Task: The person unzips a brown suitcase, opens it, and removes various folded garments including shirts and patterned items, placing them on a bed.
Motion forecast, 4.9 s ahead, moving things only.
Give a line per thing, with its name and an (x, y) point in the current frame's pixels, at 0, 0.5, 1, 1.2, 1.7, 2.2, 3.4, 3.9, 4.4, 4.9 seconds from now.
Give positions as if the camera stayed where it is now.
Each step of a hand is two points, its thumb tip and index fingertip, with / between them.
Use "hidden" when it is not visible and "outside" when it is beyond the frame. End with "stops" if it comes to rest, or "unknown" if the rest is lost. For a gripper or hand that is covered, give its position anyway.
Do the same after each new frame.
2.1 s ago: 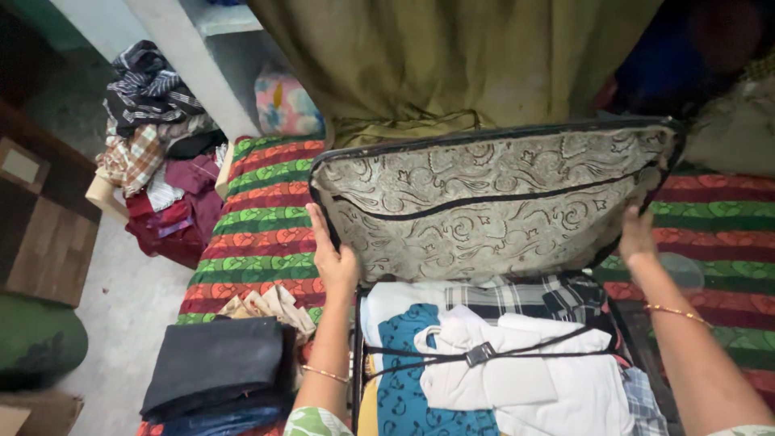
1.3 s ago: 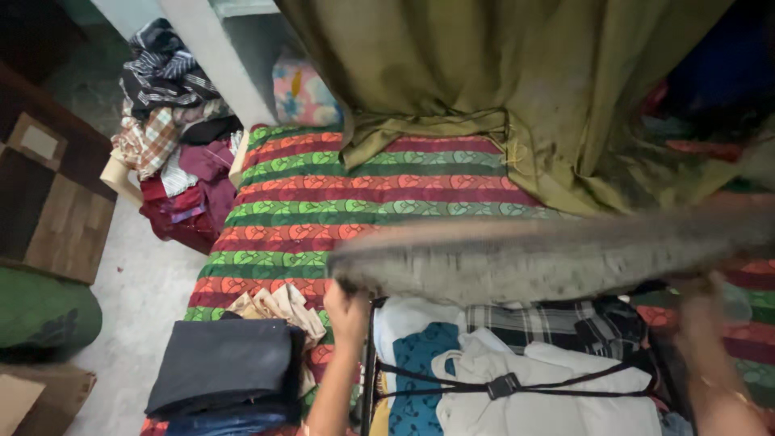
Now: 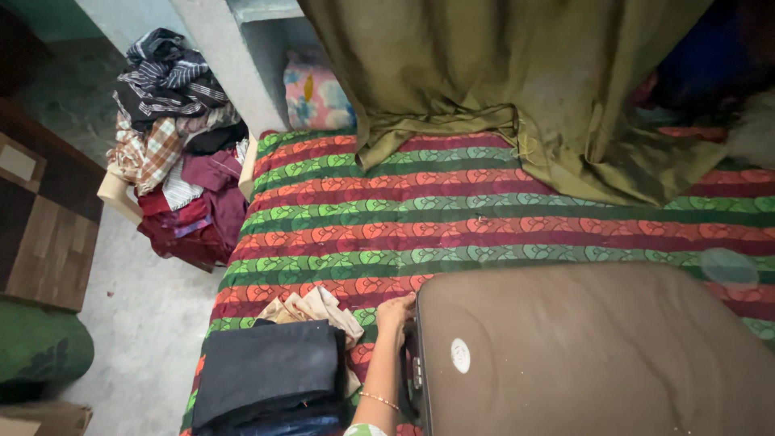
brown suitcase: (587, 357) (588, 350) (587, 363) (595, 367) (588, 355) (549, 290) (546, 320) (564, 347) (562, 370) (569, 362)
left hand: (413, 294)/(416, 300) (422, 278)/(414, 281) (425, 267)/(421, 275) (397, 279)/(400, 282) (388, 283)/(396, 260) (412, 232)/(402, 213) (433, 283)/(410, 272) (437, 407)/(414, 386) outside/(414, 430) outside/(410, 423)

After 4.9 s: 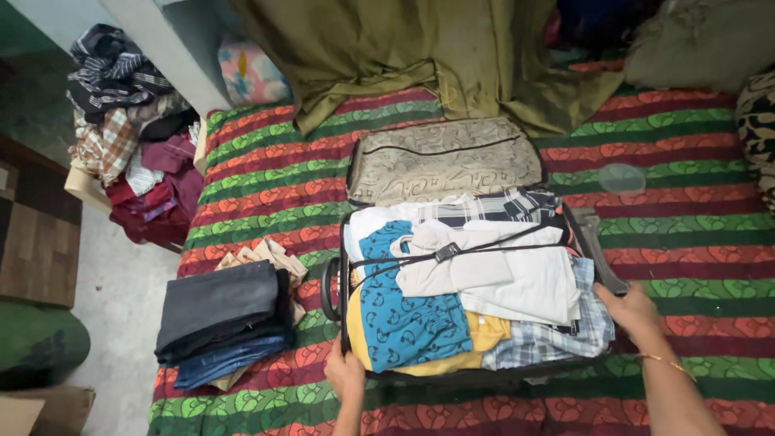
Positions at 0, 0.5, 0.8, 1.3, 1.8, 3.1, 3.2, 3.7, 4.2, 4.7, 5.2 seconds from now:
left hand: (347, 350)/(340, 334) (349, 356)/(337, 336) (387, 318)/(380, 298) (442, 272)/(431, 255) (445, 274)/(436, 253) (441, 272)/(435, 253) (440, 272)/(435, 253) (372, 260)/(366, 245) (325, 257)/(319, 244) (319, 256)/(313, 244) (284, 275)/(275, 258)
right hand: (592, 285)/(628, 283) (592, 293)/(632, 293) (569, 279)/(580, 259) (459, 265)/(450, 249) (456, 266)/(449, 249) (464, 264)/(457, 247) (464, 265)/(458, 247) (532, 231)/(528, 216) (684, 237)/(681, 229) (539, 262)/(539, 249) (467, 277)/(467, 252)

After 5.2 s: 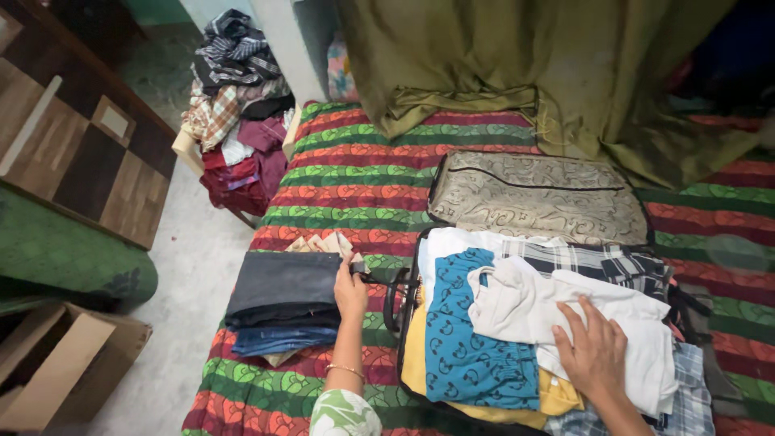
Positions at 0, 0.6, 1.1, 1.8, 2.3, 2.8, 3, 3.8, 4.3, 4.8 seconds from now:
small off-white folded top: (530, 309) (535, 313) (534, 310) (557, 294) (574, 334) (568, 339) (568, 345) (593, 350) (569, 344) (583, 356)
left hand: (355, 273)/(351, 254) (526, 345)/(516, 305) (528, 354)/(507, 299) (582, 409)/(574, 392) (514, 328)/(545, 322) (526, 343)/(534, 334) (532, 348)/(536, 336) (591, 355)/(561, 310) (595, 389)/(607, 386) (542, 349)/(560, 328)
right hand: (555, 331)/(561, 303) (555, 336)/(565, 310) (562, 322)/(590, 307) (579, 287)/(567, 277) (640, 340)/(632, 319) (556, 356)/(555, 326) (585, 361)/(592, 327) (613, 357)/(627, 324) (611, 337)/(614, 319) (632, 382)/(638, 344)

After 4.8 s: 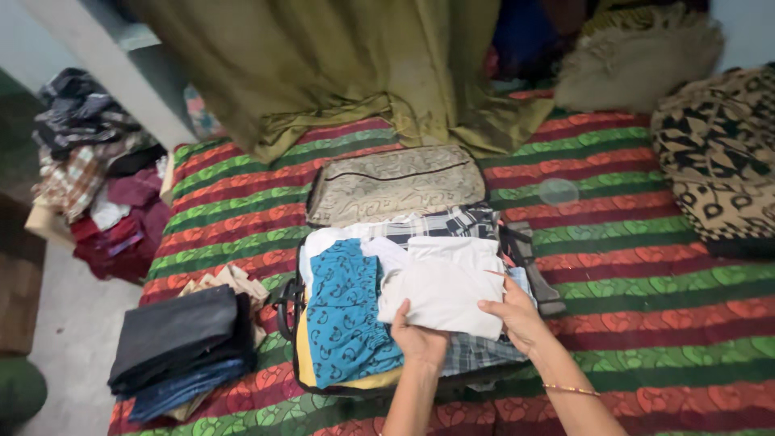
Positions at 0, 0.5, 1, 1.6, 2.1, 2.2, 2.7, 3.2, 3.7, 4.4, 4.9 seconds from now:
small off-white folded top: (442, 298) (346, 333) outside (233, 434) (244, 412) stops
blue patterned shorts: (348, 315) (348, 315) (348, 315) (348, 315) (348, 315) (358, 314) (359, 314) (361, 312) (363, 313) (417, 300) (409, 298)
left hand: (407, 302)/(422, 282) (242, 353)/(298, 307) outside outside (317, 350)/(312, 336) (321, 344)/(310, 329) (333, 345)/(306, 321) (341, 352)/(327, 327) (327, 352)/(329, 328) (369, 308)/(350, 288) (370, 320)/(373, 313)
right hand: (480, 306)/(481, 276) (399, 336)/(400, 305) (268, 405)/(253, 370) (257, 401)/(252, 387) (387, 312)/(390, 298) (398, 313)/(403, 295) (398, 322)/(400, 303) (427, 344)/(421, 343) (386, 329)/(392, 309) (463, 301)/(483, 279) (438, 312)/(449, 255)

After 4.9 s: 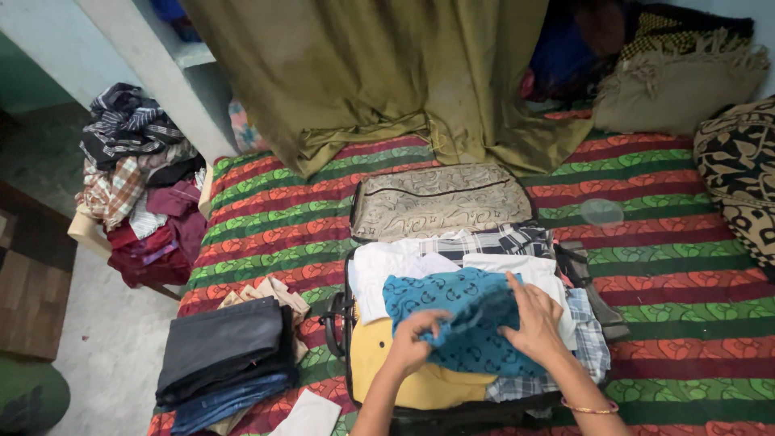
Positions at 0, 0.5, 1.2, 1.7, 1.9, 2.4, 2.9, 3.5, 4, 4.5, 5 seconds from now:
blue patterned shorts: (466, 317) (481, 237) (465, 283) (461, 286) (462, 285) (445, 222) (474, 261) (467, 282) (408, 280) (407, 265) (465, 258)
left hand: (428, 339)/(432, 332) (417, 243)/(437, 212) (469, 341)/(487, 332) (526, 367)/(517, 331) (513, 341)/(510, 327) (355, 198)/(350, 178) (397, 337)/(398, 323) (426, 359)/(409, 334) (393, 341)/(407, 342) (398, 277)/(399, 269) (414, 208)/(417, 200)
right hand: (497, 332)/(510, 274) (530, 203)/(527, 188) (534, 348)/(528, 314) (541, 349)/(541, 313) (541, 346)/(539, 311) (543, 217)/(526, 199) (581, 323)/(570, 300) (548, 304)/(564, 293) (415, 357)/(399, 337) (468, 267)/(447, 249) (525, 191)/(494, 167)

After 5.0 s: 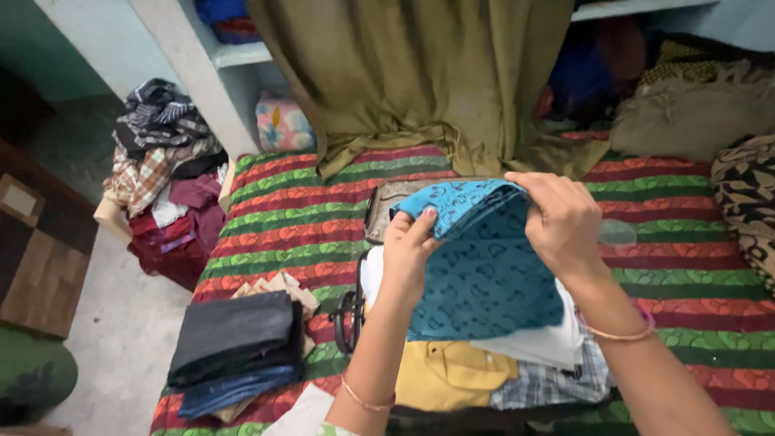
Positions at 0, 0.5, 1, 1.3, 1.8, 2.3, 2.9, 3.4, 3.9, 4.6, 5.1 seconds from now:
blue patterned shorts: (478, 257) (487, 306) (486, 320) (484, 293) (478, 289) (480, 292) (479, 301) (355, 337) outside (300, 414) (300, 414)
left hand: (431, 208)/(434, 201) (453, 374)/(431, 340) (437, 378)/(450, 349) (446, 301)/(438, 299) (444, 281)/(426, 269) (476, 302)/(458, 275) (448, 301)/(413, 291) (327, 367)/(310, 358) outside (396, 346)/(392, 333) (494, 332)/(491, 300)
right hand: (540, 197)/(512, 172) (560, 370)/(531, 356) (551, 380)/(531, 356) (515, 270)/(513, 245) (498, 260)/(509, 235) (485, 300)/(488, 268) (515, 302)/(538, 289) (397, 323)/(399, 302) (315, 418)/(301, 391) (414, 342)/(412, 328) (559, 328)/(571, 315)

